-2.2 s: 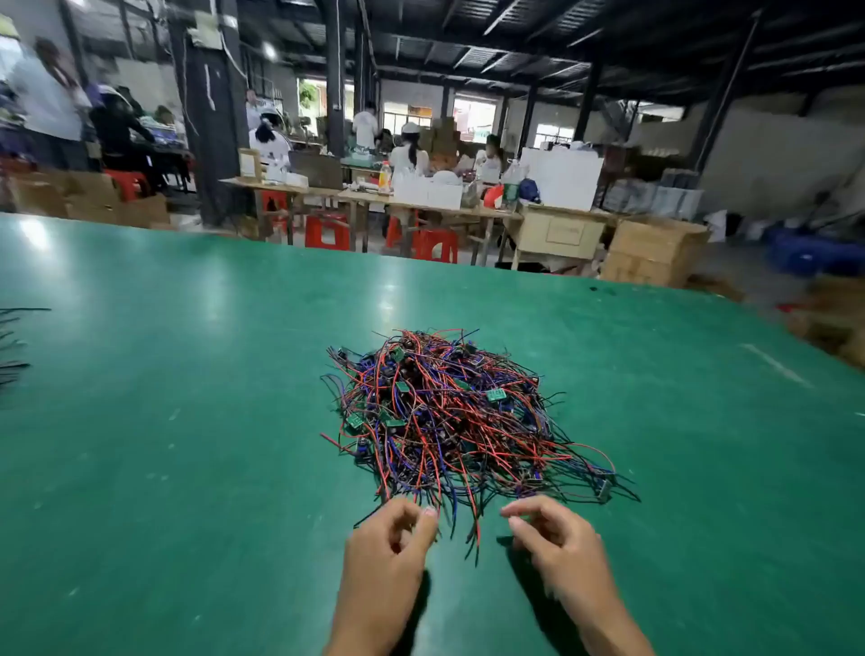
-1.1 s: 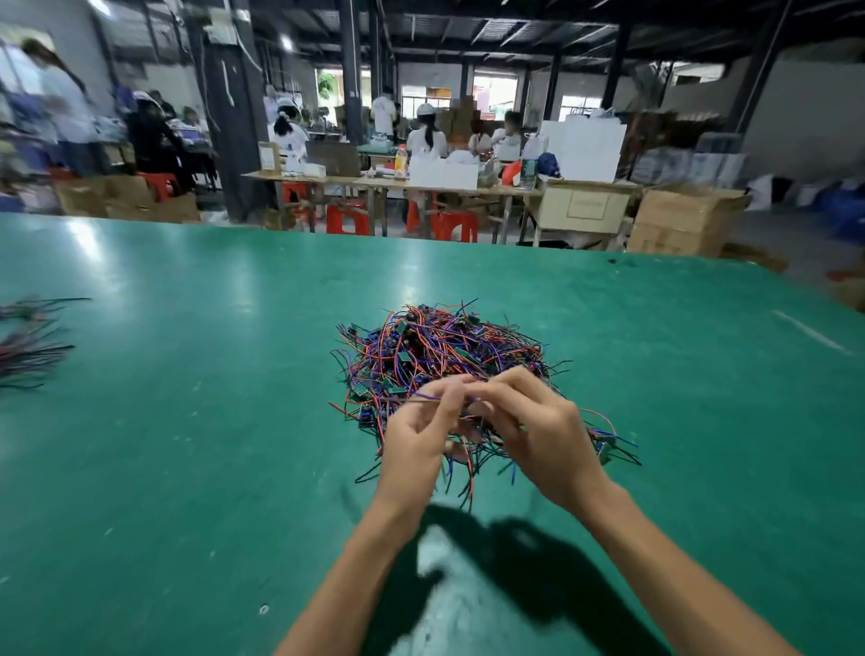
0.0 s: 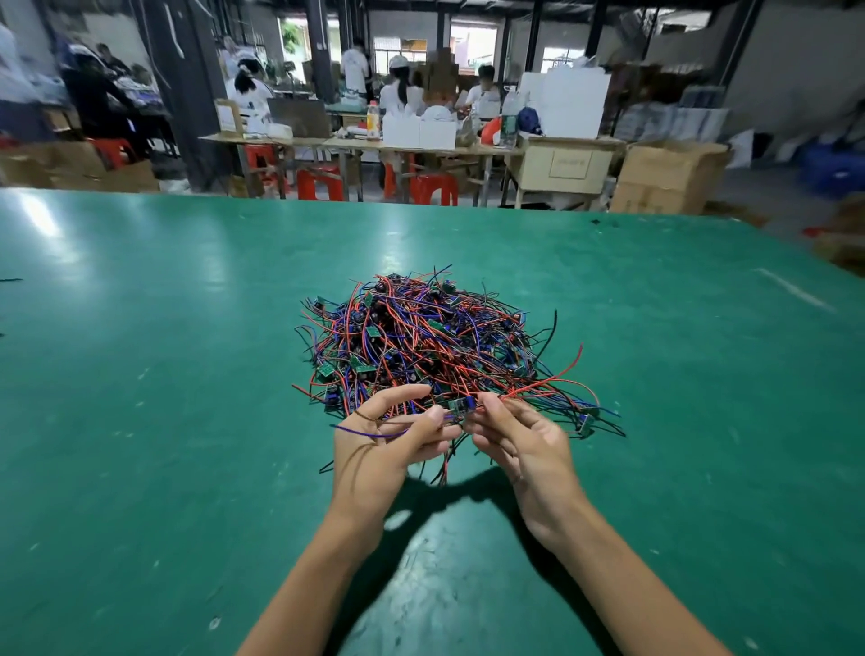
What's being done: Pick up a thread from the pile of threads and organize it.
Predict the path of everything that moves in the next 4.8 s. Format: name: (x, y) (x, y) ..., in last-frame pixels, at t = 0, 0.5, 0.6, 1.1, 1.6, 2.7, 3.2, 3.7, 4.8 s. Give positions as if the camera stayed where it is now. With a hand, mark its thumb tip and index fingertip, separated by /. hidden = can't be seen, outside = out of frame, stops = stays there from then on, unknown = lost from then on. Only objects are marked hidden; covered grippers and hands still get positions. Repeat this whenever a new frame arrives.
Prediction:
small circuit board with red, blue and black wires: (462, 407) (500, 393) (506, 396) (462, 446) (477, 451) (466, 490) (468, 523) (449, 479) (453, 410)
left hand: (442, 412)/(431, 390) (393, 453)/(438, 407) (398, 479)/(466, 412) (472, 446)/(469, 428) (472, 440)/(481, 432) (469, 461)/(474, 481) (488, 495)/(482, 507) (456, 451)/(462, 472) (439, 406)/(443, 406)
right hand: (485, 399)/(480, 402) (510, 388)/(503, 397) (516, 387)/(513, 398) (461, 428)/(459, 430) (469, 414)/(463, 422) (472, 424)/(448, 433) (512, 405)/(515, 420) (457, 423)/(429, 433) (478, 401)/(466, 406)

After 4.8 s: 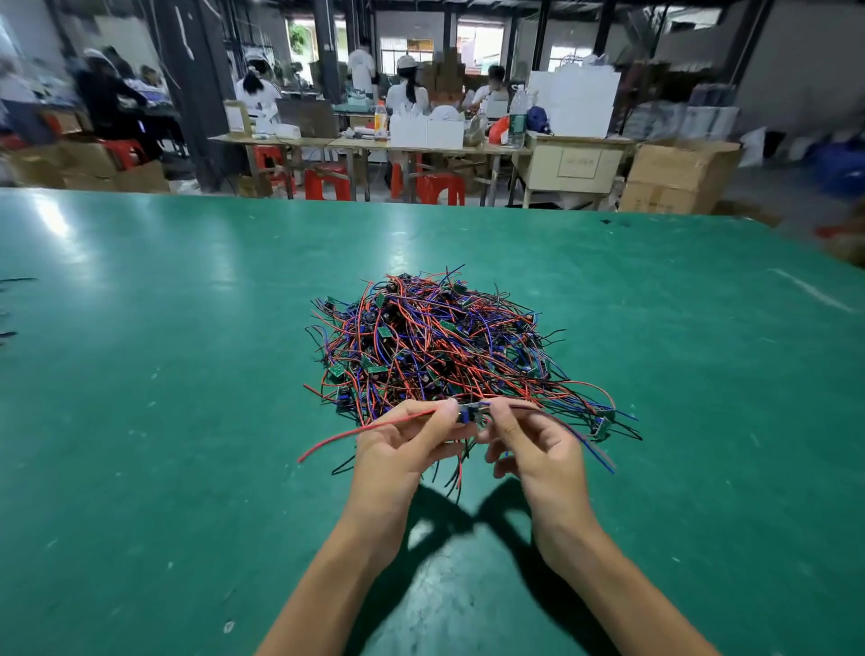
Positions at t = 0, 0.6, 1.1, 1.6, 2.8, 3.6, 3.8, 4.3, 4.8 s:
small circuit board with red, blue and black wires: (470, 413) (483, 459) (474, 471) (492, 510) (509, 492) (507, 432) (573, 414) (671, 404) (667, 394)
left hand: (455, 409)/(459, 408) (483, 442)/(490, 428) (478, 444)/(492, 454) (505, 489)/(509, 498) (497, 453)/(522, 471) (481, 446)/(473, 416) (477, 441)/(477, 428) (455, 422)/(472, 426) (451, 427)/(468, 429)
right hand: (495, 404)/(482, 409) (483, 423)/(483, 433) (478, 425)/(449, 434) (533, 406)/(516, 413) (564, 382)/(548, 380) (530, 380)/(501, 407) (585, 363)/(558, 380) (635, 384)/(651, 372) (580, 420)/(595, 424)

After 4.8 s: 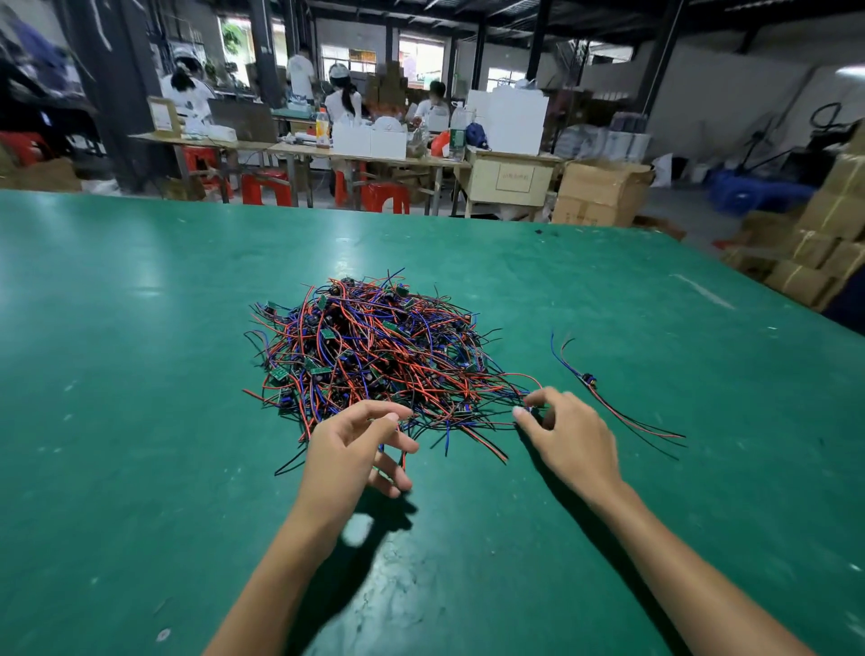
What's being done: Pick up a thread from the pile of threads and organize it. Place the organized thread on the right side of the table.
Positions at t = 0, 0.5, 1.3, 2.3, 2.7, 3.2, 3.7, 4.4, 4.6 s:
small circuit board with short red and black wires: (538, 414) (517, 374) (407, 412) (150, 427) stops
small circuit board with black wires: hidden hidden hidden hidden (277, 383) (386, 396) (438, 411) (419, 414) (282, 341)
left hand: (394, 419)/(410, 419) (412, 430)/(429, 432) (392, 396)/(415, 400) (303, 393)/(298, 391) (294, 391)/(270, 372) (382, 398)/(379, 383) (402, 418)/(401, 400) (422, 426)/(427, 413) (287, 348)/(287, 342)
right hand: (514, 408)/(527, 412) (514, 367)/(526, 372) (425, 412)/(421, 400) (481, 416)/(479, 397) (483, 416)/(479, 400) (437, 421)/(430, 409) (446, 394)/(423, 422) (432, 404)/(422, 443) (447, 401)/(421, 435)

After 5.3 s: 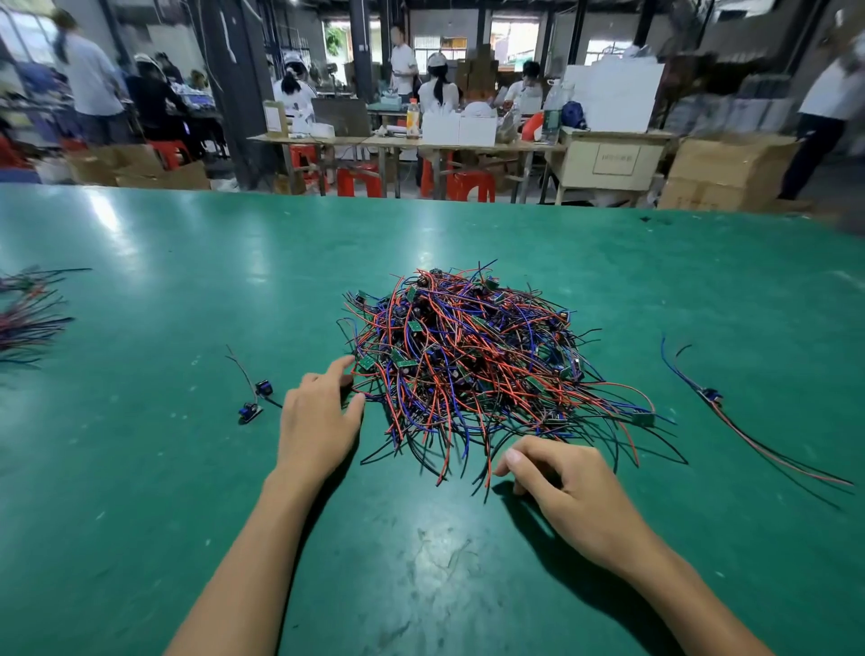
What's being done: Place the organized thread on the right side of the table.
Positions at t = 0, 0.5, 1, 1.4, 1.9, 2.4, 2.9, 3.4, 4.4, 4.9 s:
small circuit board with black wires: (264, 390) (264, 390) (264, 390) (264, 390) (264, 390) (264, 390) (264, 390) (264, 390) (252, 411) (230, 423)
small circuit board with blue and black wires: hidden hidden (412, 370) (409, 371) (506, 440) (544, 421) (546, 421) (211, 392) stops
left hand: (360, 392)/(353, 360) (334, 379)/(345, 353) (419, 374)/(417, 365) (404, 372)/(403, 364) (501, 443)/(496, 386) (481, 421)/(489, 408) (468, 420)/(480, 406) (243, 406)/(246, 416) (342, 412)/(317, 371) (397, 395)/(388, 404)
right hand: (510, 451)/(500, 472) (510, 452)/(499, 471) (510, 455)/(499, 475) (507, 458)/(501, 479) (510, 431)/(500, 428) (540, 428)/(547, 401) (540, 430)/(552, 396) (539, 430)/(523, 419) (539, 436)/(526, 432) (530, 436)/(523, 437)

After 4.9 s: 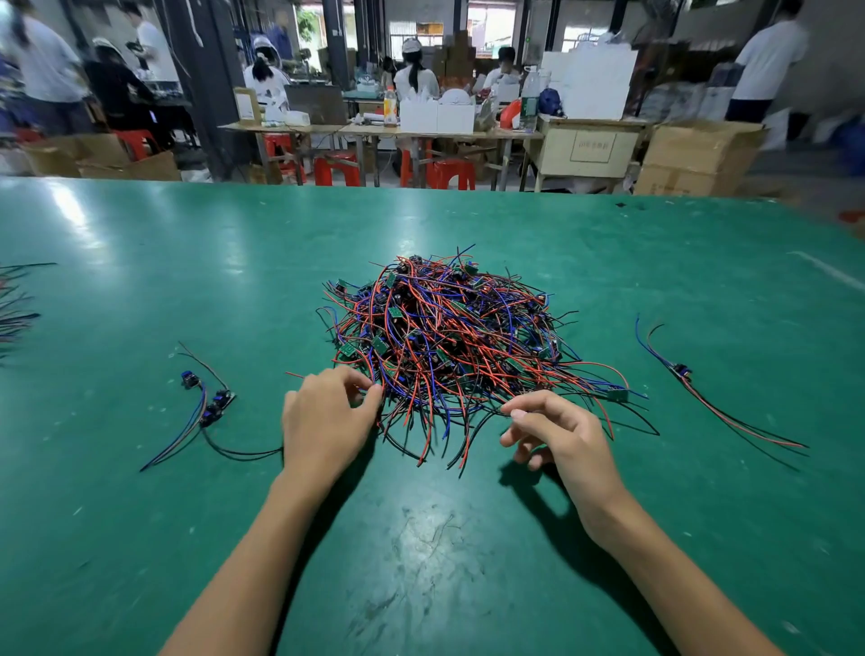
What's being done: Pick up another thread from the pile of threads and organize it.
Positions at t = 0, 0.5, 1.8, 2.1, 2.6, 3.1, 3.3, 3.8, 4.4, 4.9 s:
small circuit board with red, blue and black wires: (616, 395) (616, 395) (490, 406) (481, 406) (486, 439) (490, 442) (493, 439) (490, 445) (499, 437) (488, 449)
left hand: (379, 380)/(371, 389) (365, 375)/(368, 380) (483, 406)/(493, 421) (475, 403)/(483, 414) (488, 423)/(497, 435) (484, 420)/(495, 431) (486, 417)/(499, 425) (492, 424)/(500, 436) (478, 405)/(507, 420) (489, 423)/(499, 431)
right hand: (509, 414)/(503, 414) (605, 401)/(618, 369) (477, 423)/(447, 459) (477, 445)/(462, 460) (479, 402)/(471, 406) (489, 414)/(489, 417) (491, 411)/(504, 423) (490, 402)/(477, 402) (501, 407)/(479, 411) (491, 415)/(463, 407)

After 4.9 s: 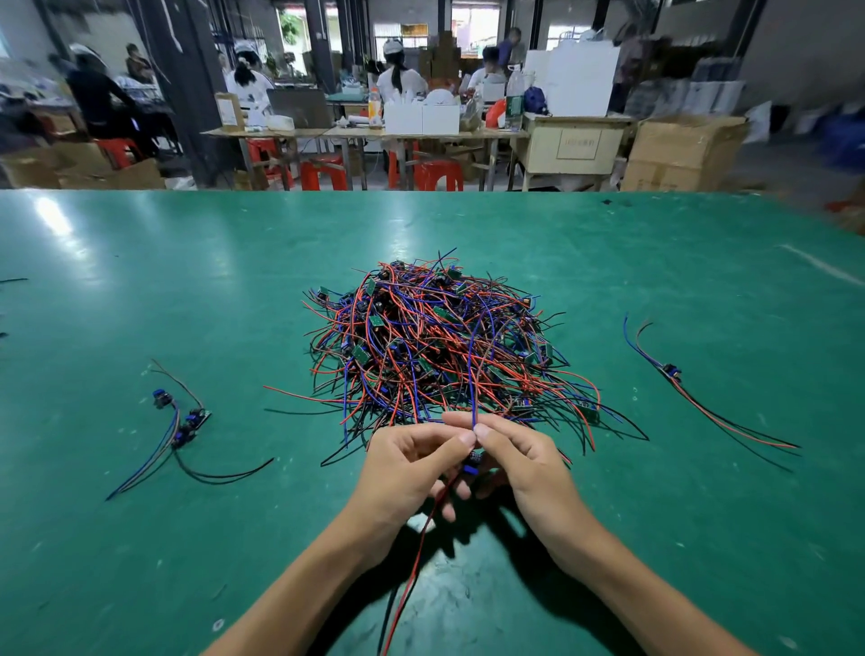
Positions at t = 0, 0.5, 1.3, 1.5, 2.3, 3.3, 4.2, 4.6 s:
small circuit board with red, blue and black wires: (469, 467) (473, 481) (481, 516) (487, 485) (498, 396) (459, 481) (463, 533) (463, 524)
left hand: (472, 437)/(482, 445) (490, 455)/(473, 477) (496, 495)/(487, 509) (497, 453)/(501, 463) (484, 433)/(471, 430) (479, 448)/(486, 460) (496, 492)/(487, 513) (499, 490)/(489, 506)
right hand: (474, 427)/(445, 420) (495, 414)/(464, 424) (554, 396)/(546, 405) (541, 387)/(510, 386) (504, 396)/(498, 416) (475, 434)/(453, 431) (539, 397)/(515, 398) (546, 382)/(523, 385)

